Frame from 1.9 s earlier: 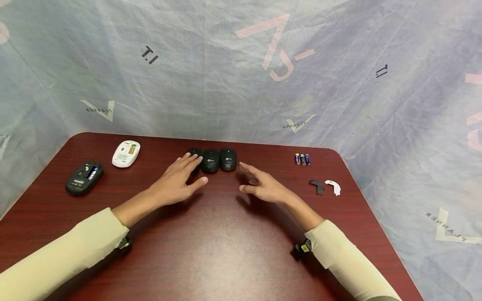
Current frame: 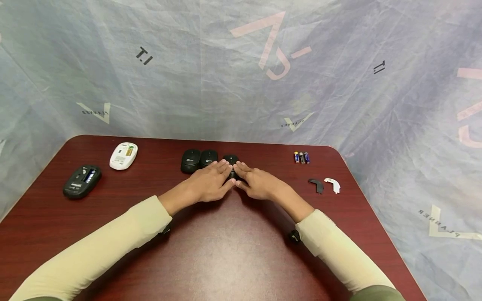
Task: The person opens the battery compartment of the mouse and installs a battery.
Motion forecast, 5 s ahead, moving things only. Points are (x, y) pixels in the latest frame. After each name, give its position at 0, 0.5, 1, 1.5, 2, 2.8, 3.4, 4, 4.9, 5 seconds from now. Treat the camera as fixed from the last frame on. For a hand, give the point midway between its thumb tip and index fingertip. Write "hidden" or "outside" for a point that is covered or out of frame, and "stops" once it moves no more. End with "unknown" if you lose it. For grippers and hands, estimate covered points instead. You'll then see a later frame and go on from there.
black wireless mouse: (230, 166) (232, 171) (232, 178) (233, 183) (233, 183) (233, 185) (234, 180) (233, 180) (233, 193) (233, 192)
right hand: (234, 174) (235, 180) (237, 187) (237, 193) (241, 187) (240, 186) (239, 181) stops

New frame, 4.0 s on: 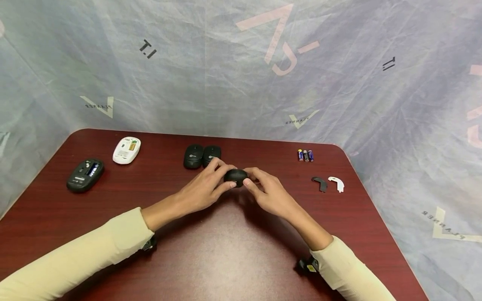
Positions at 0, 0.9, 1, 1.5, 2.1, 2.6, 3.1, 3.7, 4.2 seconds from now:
black wireless mouse: (236, 177) (236, 191) (236, 190) (234, 192) (234, 193) (234, 199) (232, 199) stops
black battery cover: hidden (237, 176) (237, 176) (236, 177) (236, 176) (238, 173) (253, 171) (268, 183) (284, 184)
left hand: (236, 178) (237, 178) (236, 178) (235, 181) (235, 182) (236, 189) (234, 188) (231, 187) (230, 186)
right hand: (242, 178) (240, 178) (239, 180) (237, 182) (238, 181) (240, 176) (253, 173) (270, 184) (286, 183)

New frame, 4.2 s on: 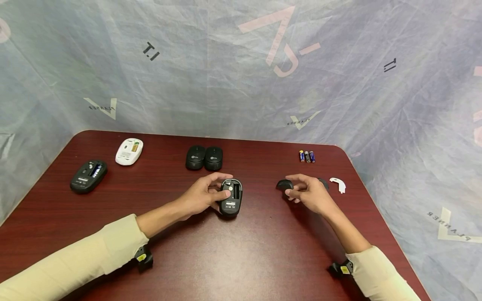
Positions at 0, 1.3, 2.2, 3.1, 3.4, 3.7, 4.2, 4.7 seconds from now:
black battery cover: (285, 185) (308, 181) stops
right hand: (287, 184) (308, 183) (310, 184) (320, 159) (318, 155) (317, 153) (316, 155) (315, 156)

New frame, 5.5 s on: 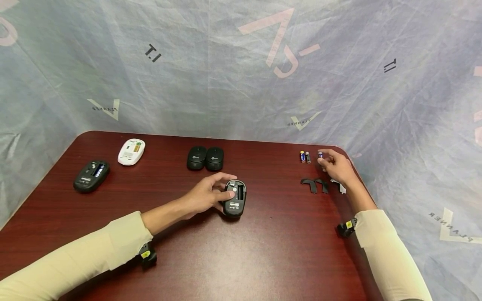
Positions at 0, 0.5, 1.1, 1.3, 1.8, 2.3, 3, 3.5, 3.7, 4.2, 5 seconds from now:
blue AA battery: (320, 156) (318, 157) (303, 163) (295, 166) (275, 172) (265, 175) (254, 178) (245, 184) (243, 186) (243, 189) (243, 191)
right hand: (319, 155) (318, 155) (302, 161) (294, 164) (275, 170) (264, 174) (253, 176) (244, 180) (242, 183) (243, 179) (243, 183)

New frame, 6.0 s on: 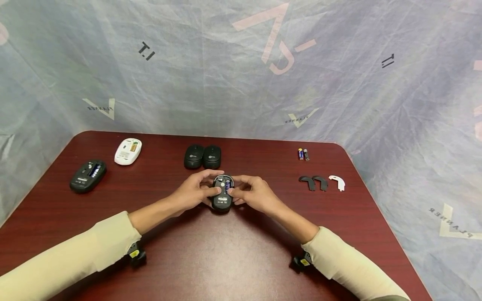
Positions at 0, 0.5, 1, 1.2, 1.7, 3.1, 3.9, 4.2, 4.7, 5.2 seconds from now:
black wireless mouse: (222, 193) (214, 193) (202, 195) (197, 196) (185, 194) (137, 182) (114, 176) (110, 173) stops
blue AA battery: (228, 187) (219, 187) (208, 189) (203, 189) (191, 187) (143, 177) (120, 169) (115, 167) stops
black mouse with exposed battery: (88, 176) (88, 176) (88, 176) (88, 176) (88, 176) (88, 176) (84, 167) (80, 166) (76, 168) (76, 168)
left hand: (223, 183) (213, 183) (201, 186) (196, 186) (184, 184) (130, 172) (104, 165) (101, 163) stops
right hand: (228, 186) (219, 186) (208, 190) (204, 190) (193, 189) (146, 188) (122, 182) (119, 179) (122, 181) (137, 185)

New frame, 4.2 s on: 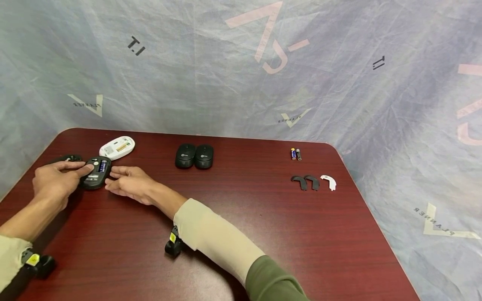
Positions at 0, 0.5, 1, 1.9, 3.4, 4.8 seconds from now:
black wireless mouse: (203, 156) (203, 156) (203, 156) (203, 156) (204, 157) (219, 162)
left hand: (88, 162) (84, 164) (86, 164) (136, 163) (197, 162) (217, 172)
right hand: (107, 178) (110, 180) (125, 184) (161, 183) (208, 162) (221, 173)

